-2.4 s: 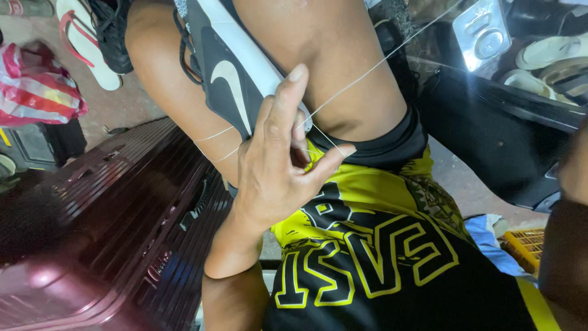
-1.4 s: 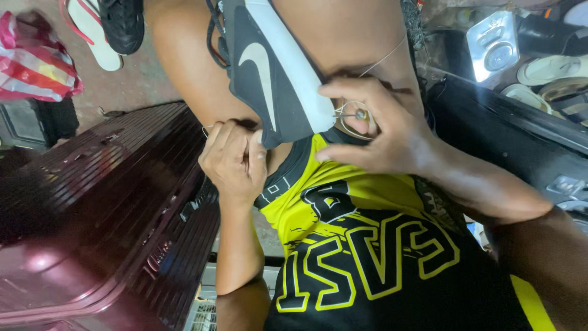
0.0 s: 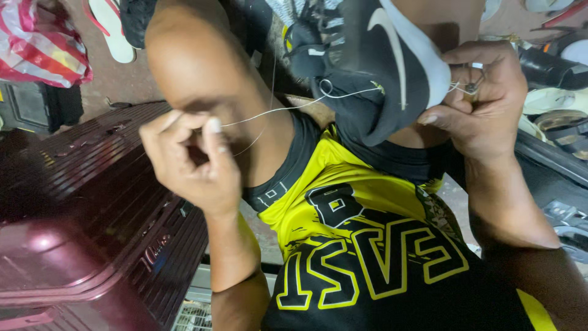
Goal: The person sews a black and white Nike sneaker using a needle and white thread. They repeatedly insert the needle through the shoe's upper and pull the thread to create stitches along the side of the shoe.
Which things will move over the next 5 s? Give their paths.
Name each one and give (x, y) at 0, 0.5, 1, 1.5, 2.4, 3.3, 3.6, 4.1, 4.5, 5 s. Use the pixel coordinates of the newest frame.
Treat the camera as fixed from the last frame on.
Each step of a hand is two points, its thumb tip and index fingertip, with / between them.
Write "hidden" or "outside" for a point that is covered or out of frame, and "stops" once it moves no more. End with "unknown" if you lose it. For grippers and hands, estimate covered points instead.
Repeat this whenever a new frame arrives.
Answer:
black and white Nike sneaker: (381, 55) (384, 46) (327, 58) (317, 66) (320, 73) (312, 65) (308, 69) (291, 80) (297, 80) (311, 76)
sewing awl needle: (470, 89) (469, 93) (419, 110) (407, 119) (484, 110) (460, 57) (505, 52) (363, 145) (361, 142) (365, 131)
white thread: (294, 107) (455, 87) (395, 104) (383, 111) (393, 126) (384, 124) (403, 107) (388, 72) stops
left hand: (216, 113)/(206, 116) (374, 104)/(364, 104) (309, 112)/(303, 115) (304, 114)/(321, 104) (312, 123)/(328, 107) (304, 131)/(320, 109) (332, 127)/(322, 99) (295, 138)/(286, 93) (309, 141)/(302, 97) (348, 141)/(335, 108)
right hand: (421, 113)/(458, 61) (418, 114)/(455, 61) (367, 128)/(391, 81) (358, 136)/(387, 83) (459, 113)/(456, 123) (453, 61)/(439, 97) (505, 63)/(466, 63) (367, 152)/(349, 143) (384, 144)/(358, 137) (381, 133)/(364, 121)

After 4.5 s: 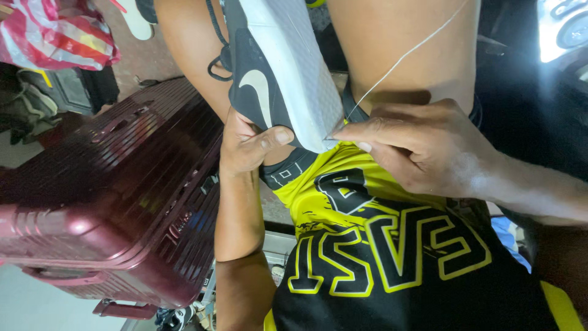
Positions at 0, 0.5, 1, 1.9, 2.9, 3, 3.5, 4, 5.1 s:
black and white Nike sneaker: (276, 69) (290, 64) (294, 65) (285, 68) (390, 27) (388, 14) (337, 51) (316, 67) (310, 78)
sewing awl needle: (347, 138) (353, 124) (367, 117) (351, 114) hidden hidden hidden hidden hidden
white thread: (395, 66) (395, 66) (395, 66) (395, 66) (378, 170) (368, 178) (316, 125) (408, 33) (380, 49)
left hand: (291, 137)/(286, 86) (335, 135)/(320, 98) (340, 136)/(318, 93) (312, 133)/(294, 103) (313, 213)/(292, 205) (294, 247)/(279, 238) (294, 137)/(293, 113) (316, 135)/(311, 144) (303, 137)/(315, 130)
right hand: (374, 138)/(343, 133) (372, 125)/(351, 114) (390, 121)/(369, 109) (350, 115)/(357, 113) (508, 7)/(483, 17) (507, 1)/(481, 12) (454, 79)/(447, 77) (401, 122)/(398, 116) (388, 133)/(385, 122)

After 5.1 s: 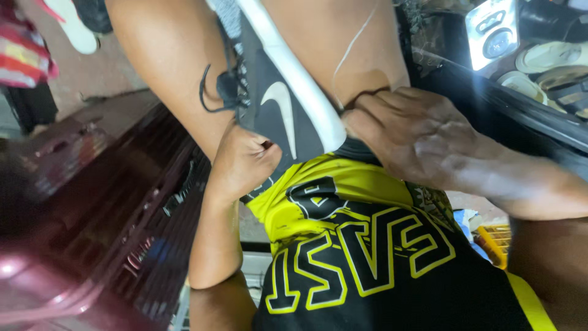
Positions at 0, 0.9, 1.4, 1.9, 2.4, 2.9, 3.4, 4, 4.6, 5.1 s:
black and white Nike sneaker: (280, 83) (283, 79) (275, 97) (270, 73) (272, 78) (266, 70) (266, 71) (270, 75) (266, 73) (270, 76)
sewing awl needle: hidden (431, 79) (406, 126) (421, 131) (439, 136) hidden hidden (368, 133) (366, 125) (369, 125)
white thread: (347, 53) (375, 102) (353, 127) (347, 87) (359, 150) (393, 80) (348, 114) (356, 119) (234, 150) (353, 119)
left hand: (276, 142)/(288, 135) (284, 143)/(285, 146) (308, 169)/(294, 161) (338, 144)/(341, 135) (357, 168)/(356, 107) (369, 170)/(339, 91) (348, 166)/(339, 109) (279, 140)/(264, 153) (173, 150)/(167, 171) (275, 143)/(262, 152)
right hand: (360, 132)/(357, 122) (387, 111)/(441, 95) (390, 128)/(445, 122) (376, 191)/(368, 134) (389, 153)/(390, 145) outside (374, 147)/(360, 126) (325, 161)/(339, 110) (318, 154)/(333, 100) (325, 155)/(334, 101)

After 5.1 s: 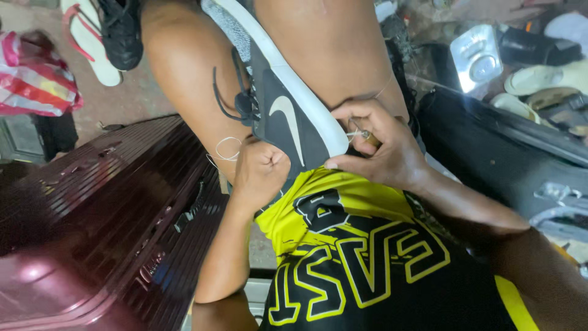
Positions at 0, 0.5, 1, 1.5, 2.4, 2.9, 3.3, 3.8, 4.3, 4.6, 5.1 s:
black and white Nike sneaker: (280, 97) (277, 92) (278, 96) (278, 99) (255, 106) (252, 114) (282, 113) (282, 105) (278, 104) (274, 99) (277, 109)
sewing awl needle: (367, 135) (389, 147) (405, 123) (369, 101) (349, 151) (313, 177) (344, 158) (341, 141) (340, 138) (326, 136) hidden
white thread: (354, 134) (352, 139) (357, 139) (380, 88) (354, 95) stops
left hand: (284, 155)/(272, 163) (280, 154)/(272, 162) (284, 157)/(293, 149) (284, 160)/(283, 167) (267, 172)/(258, 125) (270, 175)/(259, 129) (315, 180)/(305, 154) (331, 161)/(318, 143) (327, 158)/(306, 131) (318, 154)/(300, 128) (315, 165)/(297, 146)
right hand: (330, 163)/(336, 116) (363, 181)/(359, 107) (374, 131)/(381, 134) (349, 112)/(365, 127) (366, 145)/(349, 136) (331, 178)/(306, 171) (368, 156)/(345, 153) (355, 141)/(341, 136) (355, 138)/(344, 133) (335, 138)/(330, 132) (336, 144)/(339, 138)

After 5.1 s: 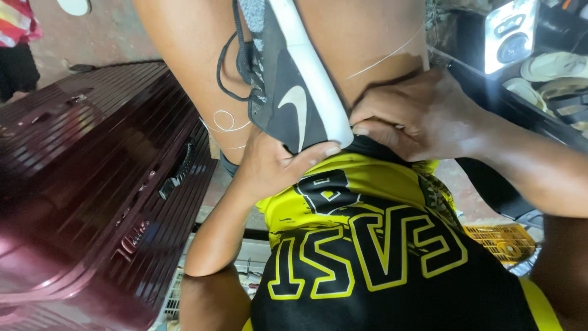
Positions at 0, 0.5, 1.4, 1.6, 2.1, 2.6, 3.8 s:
black and white Nike sneaker: (294, 78) (327, 77) (310, 24) (307, 8) (303, 13) (303, 55) (302, 61)
white thread: (381, 61) (264, 136) (242, 121) (235, 110) (236, 109) (380, 45) (383, 43)
left hand: (331, 151)/(312, 125) (211, 153)/(196, 148) (312, 116)/(311, 118) (309, 105)/(297, 117) (310, 108)/(306, 120) (297, 132)/(287, 141) (297, 136)/(298, 139)
right hand: (359, 129)/(364, 122) (398, 112)/(396, 105) (390, 95)/(384, 87) (365, 70)/(358, 66) (375, 79)/(366, 72) (388, 118)/(383, 112) (383, 124)/(408, 111)

